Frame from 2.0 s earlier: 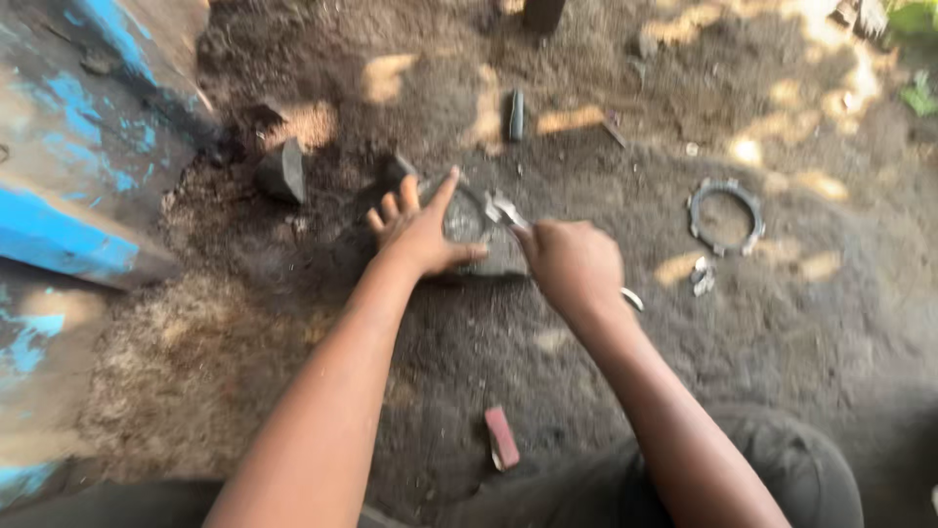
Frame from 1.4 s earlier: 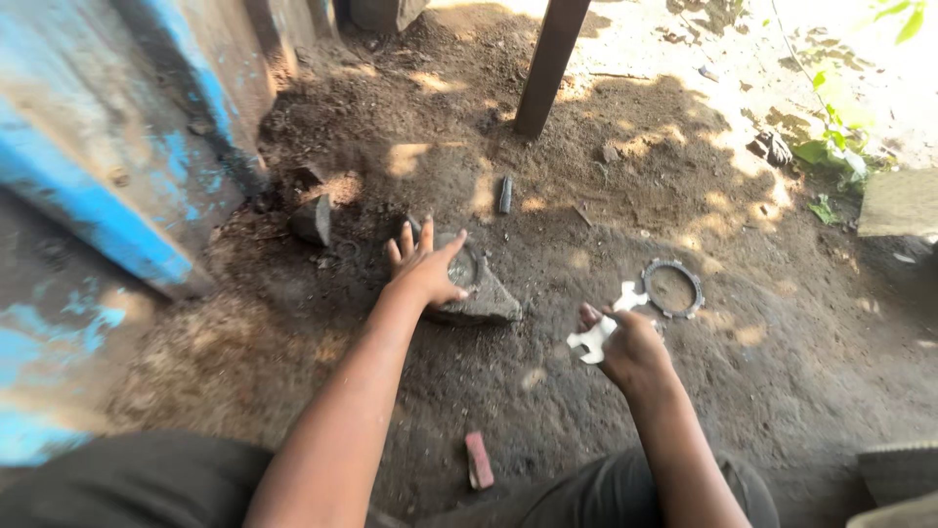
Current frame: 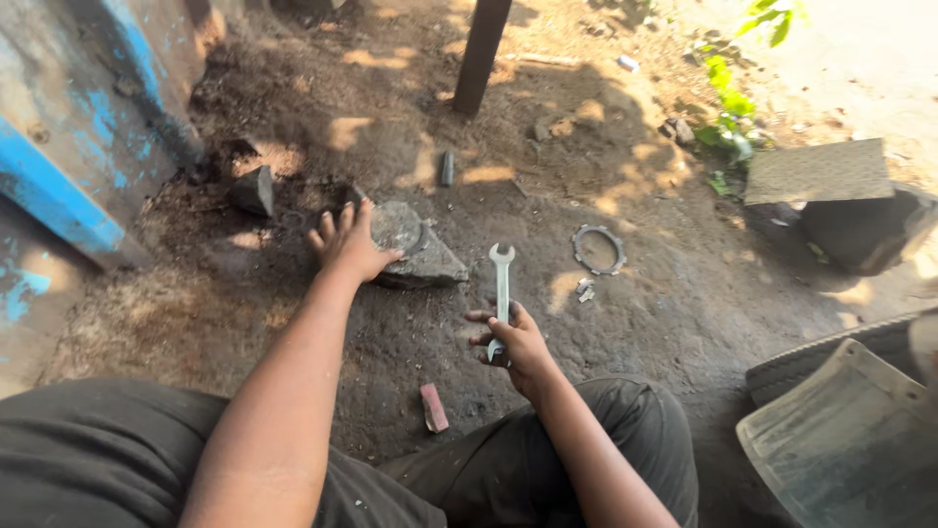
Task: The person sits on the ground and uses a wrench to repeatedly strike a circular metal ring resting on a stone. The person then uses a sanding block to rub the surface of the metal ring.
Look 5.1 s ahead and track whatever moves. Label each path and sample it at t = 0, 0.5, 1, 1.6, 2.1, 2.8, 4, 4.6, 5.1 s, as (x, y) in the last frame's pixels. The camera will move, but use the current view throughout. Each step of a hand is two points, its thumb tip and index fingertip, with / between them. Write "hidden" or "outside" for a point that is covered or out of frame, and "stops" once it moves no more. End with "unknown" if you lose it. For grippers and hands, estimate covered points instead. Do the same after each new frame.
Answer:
silver open-ended wrench: (501, 304) (531, 317) (490, 304) (489, 289) (438, 284) (454, 284) (442, 277) (443, 285) (449, 271)
dark metal ring: (396, 232) (378, 245) (380, 239) (378, 236) (378, 231) (384, 230) stops
left hand: (402, 253)/(364, 196) (385, 271)/(348, 209) (389, 268)/(351, 205) (384, 262)/(347, 204) (389, 255)/(347, 202) (383, 257)/(343, 205) (388, 254)/(351, 203) stops
right hand: (490, 317)/(490, 296) (522, 322)/(523, 312) (492, 325)/(483, 315) (490, 305)/(485, 299) (447, 301)/(453, 314) (460, 294)/(462, 312) (447, 283)/(451, 312) (449, 287)/(456, 300) (444, 279)/(456, 299)

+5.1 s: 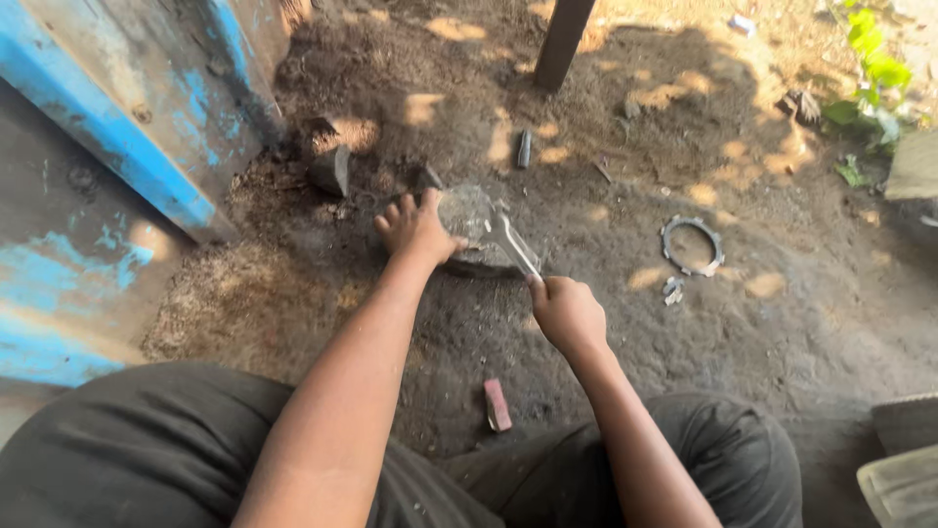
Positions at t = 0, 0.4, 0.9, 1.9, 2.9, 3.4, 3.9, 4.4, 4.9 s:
silver open-ended wrench: (531, 271) (519, 279) (572, 243) (548, 265) (556, 255) (543, 286) (610, 233) (571, 262) (584, 232)
dark metal ring: (463, 217) (467, 216) (459, 215) (476, 219) stops
left hand: (465, 244)/(433, 189) (469, 244)/(436, 187) (448, 235)/(478, 177) (490, 250)/(474, 181) (491, 254)/(476, 183) (489, 254)/(477, 182) (489, 257)/(477, 184) stops
right hand: (525, 280)/(537, 302) (517, 292)/(530, 316) (573, 269)/(565, 273) (543, 274)/(550, 298) (551, 269)/(552, 281) (545, 284)/(554, 301) (599, 248)/(584, 268) (572, 269)/(569, 271) (575, 250)/(573, 269)

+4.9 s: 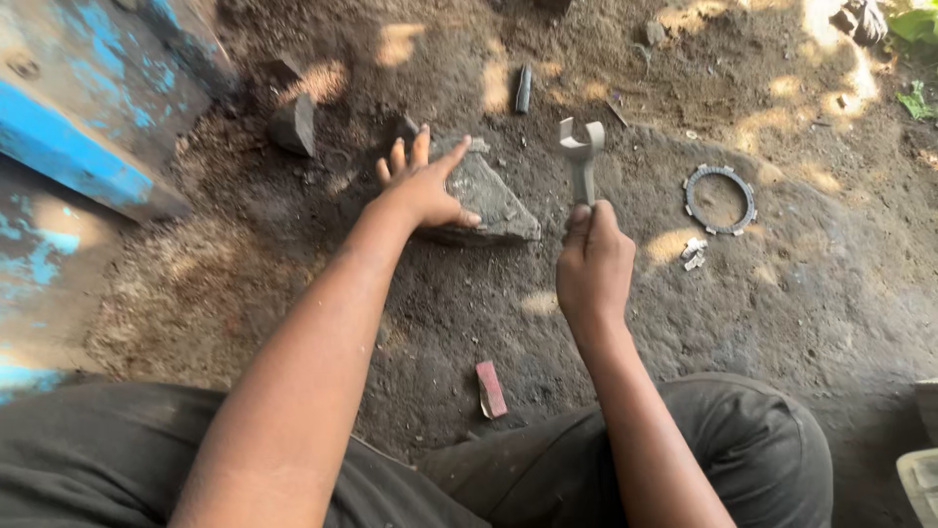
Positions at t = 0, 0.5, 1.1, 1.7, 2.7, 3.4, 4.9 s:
silver open-ended wrench: (585, 198) (536, 252) (541, 240) (536, 253) (558, 212) (544, 259) (471, 118)
right hand: (573, 221)/(571, 242) (536, 255)/(545, 272) (538, 247)/(551, 265) (532, 255)/(543, 274) (550, 214)/(560, 239) (528, 263)/(531, 262) (470, 137)/(461, 152)

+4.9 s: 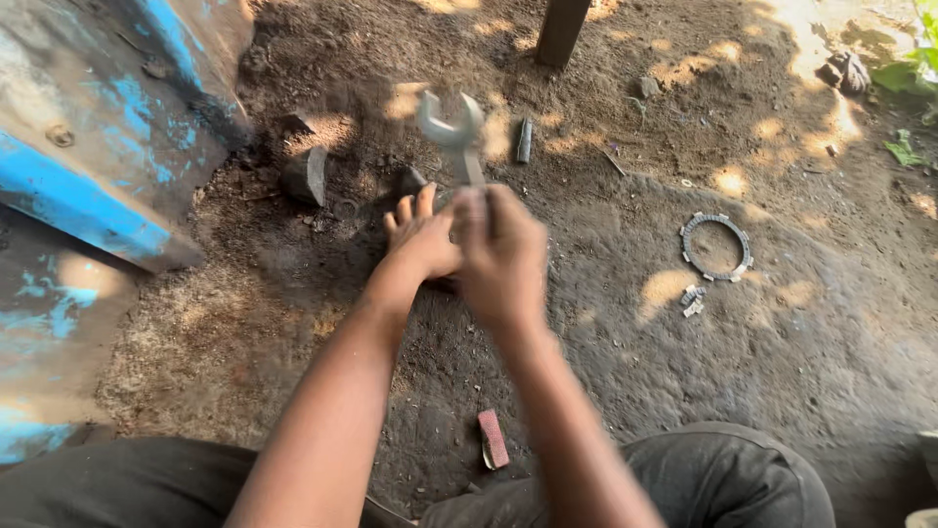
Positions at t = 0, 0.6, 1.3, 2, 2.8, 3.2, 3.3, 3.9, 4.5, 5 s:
silver open-ended wrench: (473, 183) (566, 280) (543, 274) (553, 274) (550, 269) (550, 290) (545, 302) (574, 233) (536, 286) (560, 277)
left hand: (470, 258)/(459, 201) (480, 271)/(466, 183) stops
right hand: (472, 202)/(463, 214) (561, 287)/(571, 300) (544, 274)/(544, 295) (546, 279)/(557, 294) (542, 268)/(549, 288) (553, 291)/(563, 302) (551, 297)/(561, 308) (565, 262)/(564, 269) (528, 288)/(543, 300) (549, 268)/(561, 279)

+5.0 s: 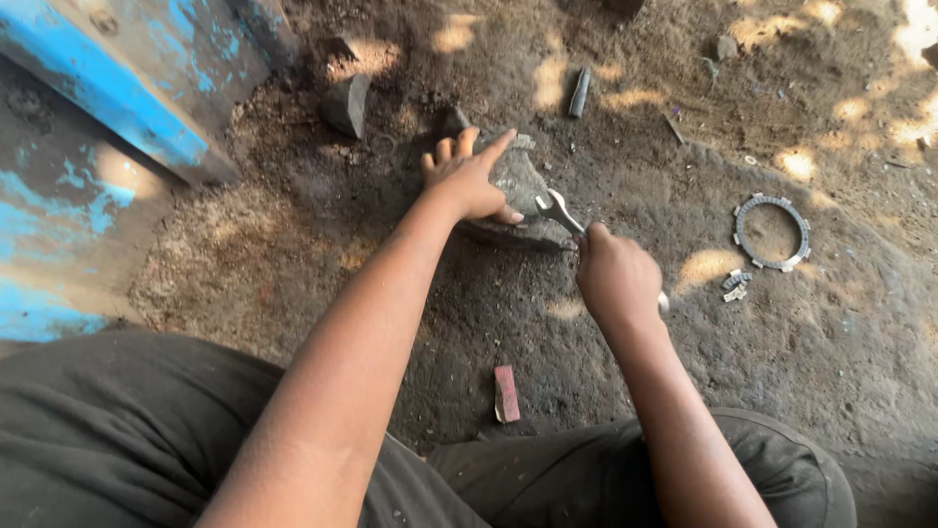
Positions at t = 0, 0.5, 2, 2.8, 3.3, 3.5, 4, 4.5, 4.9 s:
silver open-ended wrench: (595, 243) (616, 192) (589, 243) (667, 171) (676, 203) (614, 229) (654, 186) (583, 245) (598, 258)
right hand: (584, 232)/(595, 246) (606, 205)/(616, 218) (591, 237)/(597, 244) (635, 210)/(623, 214) (669, 209)/(663, 233) (613, 231)/(610, 251) (626, 215)/(626, 228) (606, 224)/(607, 236) (593, 227)/(597, 242)

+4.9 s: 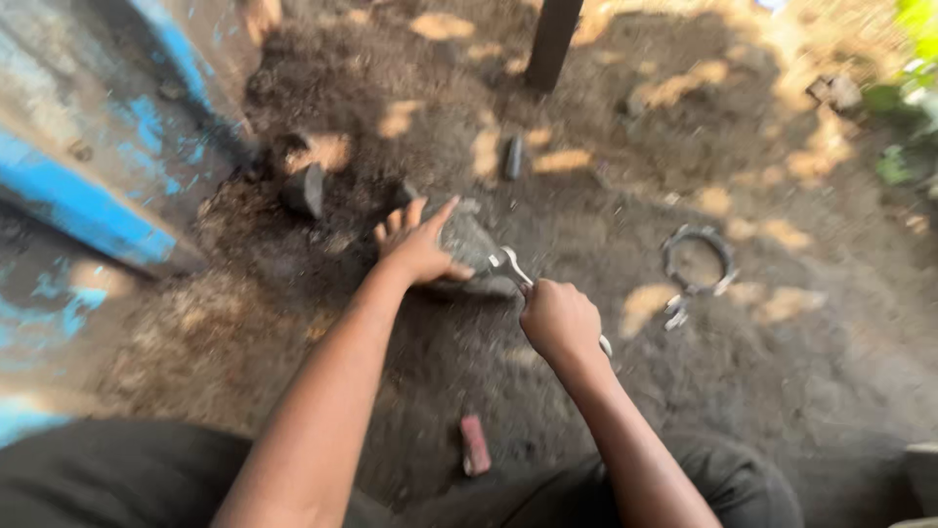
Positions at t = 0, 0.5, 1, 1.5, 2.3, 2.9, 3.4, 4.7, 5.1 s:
silver open-ended wrench: (544, 301) (561, 239) (584, 274) (653, 227) (590, 298) (580, 248) (605, 240) (571, 233) (544, 287)
left hand: (470, 277)/(453, 196) (471, 277)/(453, 196) (481, 265)/(446, 193) (469, 265)/(453, 193) (491, 265)/(437, 190) (465, 269)/(430, 192) stops
right hand: (535, 273)/(542, 287) (549, 255)/(548, 267) (580, 271)/(573, 253) (625, 254)/(656, 207) (580, 322)/(588, 290) (576, 284)/(567, 283) (568, 271)/(553, 287) (545, 282)/(538, 297) (548, 291)/(542, 317)

